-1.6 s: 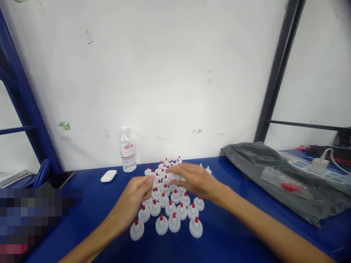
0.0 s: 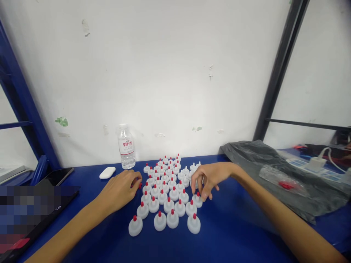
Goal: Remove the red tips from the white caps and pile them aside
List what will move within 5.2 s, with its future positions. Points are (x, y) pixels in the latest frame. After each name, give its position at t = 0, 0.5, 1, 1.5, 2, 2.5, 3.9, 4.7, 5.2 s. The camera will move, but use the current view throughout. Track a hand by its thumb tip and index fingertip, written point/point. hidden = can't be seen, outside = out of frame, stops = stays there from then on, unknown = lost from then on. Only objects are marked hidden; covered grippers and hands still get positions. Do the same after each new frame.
white plastic cap: (198, 200) (188, 166) (169, 191) (191, 154) (188, 159) hidden hidden hidden hidden
white plastic cap: (184, 197) (184, 197) (184, 197) (184, 197) (184, 197) (184, 197) (167, 189) (200, 152) (193, 157)
small red tip: (199, 194) (185, 163) (163, 192) hidden hidden hidden hidden hidden hidden
left hand: (139, 180)/(140, 184) (147, 175)/(150, 167) (162, 193)/(161, 196) (138, 166)/(133, 177) (139, 179)/(142, 178) (141, 183)/(143, 188) (159, 192)/(156, 202) (129, 163)/(127, 170) (128, 174)/(129, 175)
right hand: (204, 200)/(195, 194) (184, 169)/(184, 169) (166, 201)/(160, 178) (187, 158)/(186, 156) (190, 159)/(188, 159) (189, 158)/(187, 159) (162, 206)/(157, 173) (194, 151)/(194, 150) (194, 155)/(192, 156)

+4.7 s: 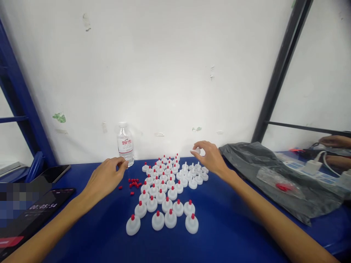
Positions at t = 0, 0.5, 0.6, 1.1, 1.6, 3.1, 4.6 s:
white plastic cap: (199, 152) (192, 157) (192, 158) (193, 161) hidden hidden hidden
white plastic cap: (191, 224) (191, 224) (191, 224) (191, 224) (191, 224) (171, 178) hidden
left hand: (127, 161)/(125, 168) (126, 173)/(127, 173) (125, 174)/(127, 174) (125, 178)/(128, 179) (127, 178)/(129, 181) (144, 178)/(146, 186) (131, 173)/(132, 177)
right hand: (193, 151)/(194, 150) (193, 155)/(191, 156) (194, 155)/(192, 157) (193, 159)/(191, 160) (193, 176)/(186, 175) (171, 183)/(165, 171) (202, 214)/(189, 208)

